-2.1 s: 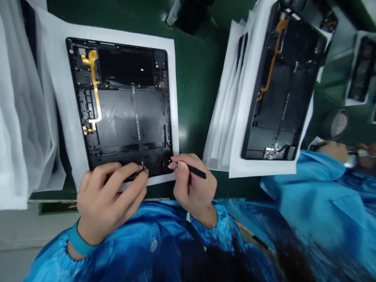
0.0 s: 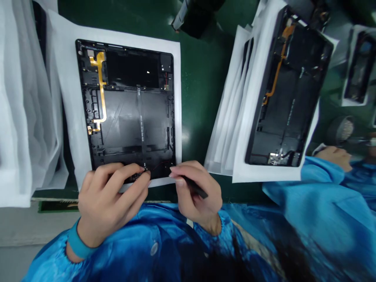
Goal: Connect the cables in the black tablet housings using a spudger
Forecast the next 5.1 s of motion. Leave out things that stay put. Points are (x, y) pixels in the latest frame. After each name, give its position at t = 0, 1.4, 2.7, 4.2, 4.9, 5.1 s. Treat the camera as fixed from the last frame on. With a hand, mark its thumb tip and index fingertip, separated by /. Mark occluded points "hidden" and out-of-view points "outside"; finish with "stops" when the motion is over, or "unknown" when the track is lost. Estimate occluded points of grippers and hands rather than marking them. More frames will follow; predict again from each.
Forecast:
black spudger: (190, 183) (172, 197) (188, 186) (183, 183) stops
left hand: (147, 183)/(146, 172) (134, 190)/(149, 178) (147, 179)/(163, 161) (150, 178)/(161, 163) stops
right hand: (179, 177)/(170, 170) (164, 192)/(158, 184) (177, 179)/(171, 172) (171, 176)/(165, 169) stops

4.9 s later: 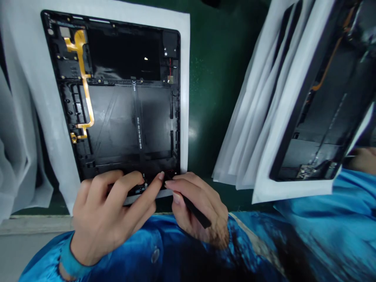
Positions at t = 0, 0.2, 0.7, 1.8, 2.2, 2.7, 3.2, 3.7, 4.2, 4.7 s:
black spudger: (189, 204) (189, 204) (189, 204) (203, 191) (200, 179) (198, 178) (198, 179) (199, 177) (198, 181) (200, 182)
right hand: (174, 192)/(166, 184) (175, 192)/(166, 185) (174, 193)/(165, 185) (187, 182)/(177, 175) (186, 172)/(178, 170) (186, 171)/(177, 168) (182, 174)/(174, 171) (184, 172)/(176, 170) (180, 175)/(172, 173) (185, 177)/(174, 174)

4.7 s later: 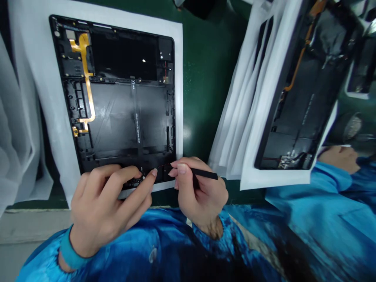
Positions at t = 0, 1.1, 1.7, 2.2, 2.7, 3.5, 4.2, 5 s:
black spudger: (194, 171) (181, 210) (103, 173) (99, 182) (88, 204) (94, 207) (96, 205) (97, 198)
left hand: (145, 185)/(155, 173) (74, 205)/(75, 200) (71, 196)/(60, 181) (69, 197)/(73, 190) (65, 199)/(68, 193) (61, 206)/(73, 199) (72, 202)/(73, 203) (54, 201)/(58, 198)
right hand: (181, 168)/(170, 165) (160, 197)/(158, 194) (83, 173)/(89, 179) (80, 182)/(85, 190) (94, 201)/(72, 200) (81, 197)/(82, 200) (85, 195)/(83, 202) (84, 193)/(80, 198)

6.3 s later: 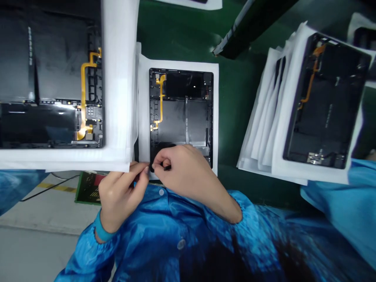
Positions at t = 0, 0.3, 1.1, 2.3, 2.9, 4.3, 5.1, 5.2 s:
black spudger: (163, 165) (164, 165) (183, 170) (185, 179) (174, 167) stops
left hand: (143, 169)/(147, 165) (144, 168)/(146, 166) (152, 164)/(147, 167) (154, 160)/(147, 163) stops
right hand: (157, 164)/(154, 170) (157, 164)/(157, 170) (169, 163)/(170, 165) (175, 172)/(169, 169) (166, 164)/(171, 172) (164, 163)/(170, 173) (163, 164)/(173, 173) (163, 164)/(173, 173)

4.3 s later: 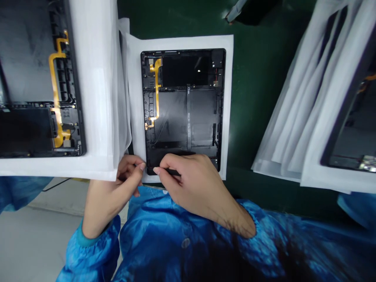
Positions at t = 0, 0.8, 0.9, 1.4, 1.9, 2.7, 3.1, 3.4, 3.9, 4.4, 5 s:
black spudger: (169, 172) (168, 170) (168, 170) (168, 171) (174, 185) (179, 185) (181, 185) (182, 185) (186, 187) (194, 182) (175, 181)
left hand: (143, 164)/(141, 167) (145, 164)/(141, 168) (145, 164)/(141, 167) (146, 164)/(142, 167) (139, 175)/(142, 175) (147, 176)/(160, 168) (150, 177)/(161, 165) (150, 176)/(165, 165) (152, 174)/(164, 166) (152, 174)/(162, 166) (153, 176)/(160, 172)
right hand: (159, 167)/(166, 178) (159, 168)/(170, 177) (159, 168)/(170, 178) (159, 168)/(167, 177) (175, 186)/(175, 189) (174, 178)/(177, 188) (176, 178)/(176, 185) (177, 178)/(177, 185) (182, 180)/(179, 185) (181, 177)/(177, 172) (160, 173)/(164, 181)

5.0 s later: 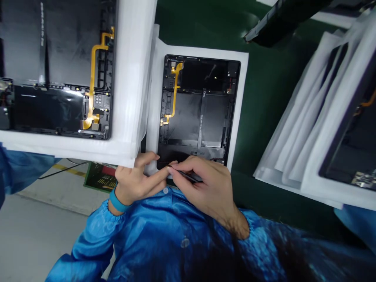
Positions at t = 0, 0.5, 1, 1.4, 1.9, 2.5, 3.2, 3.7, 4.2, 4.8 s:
black spudger: (187, 175) (185, 170) (184, 167) (192, 166) (195, 166) (197, 166) (189, 167) stops
left hand: (162, 171)/(168, 168) (160, 170)/(168, 167) (160, 170)/(170, 166) (155, 168)/(164, 165) (158, 169)/(165, 159) (161, 170)/(168, 163) (161, 171)/(168, 165) (159, 170)/(169, 165) (159, 170)/(169, 166) (155, 169)/(164, 162)
right hand: (171, 167)/(175, 174) (174, 164)/(182, 174) (174, 162)/(181, 171) (178, 159)/(185, 170) (179, 158)/(187, 169) (180, 158)/(187, 168) (175, 161)/(183, 172) stops

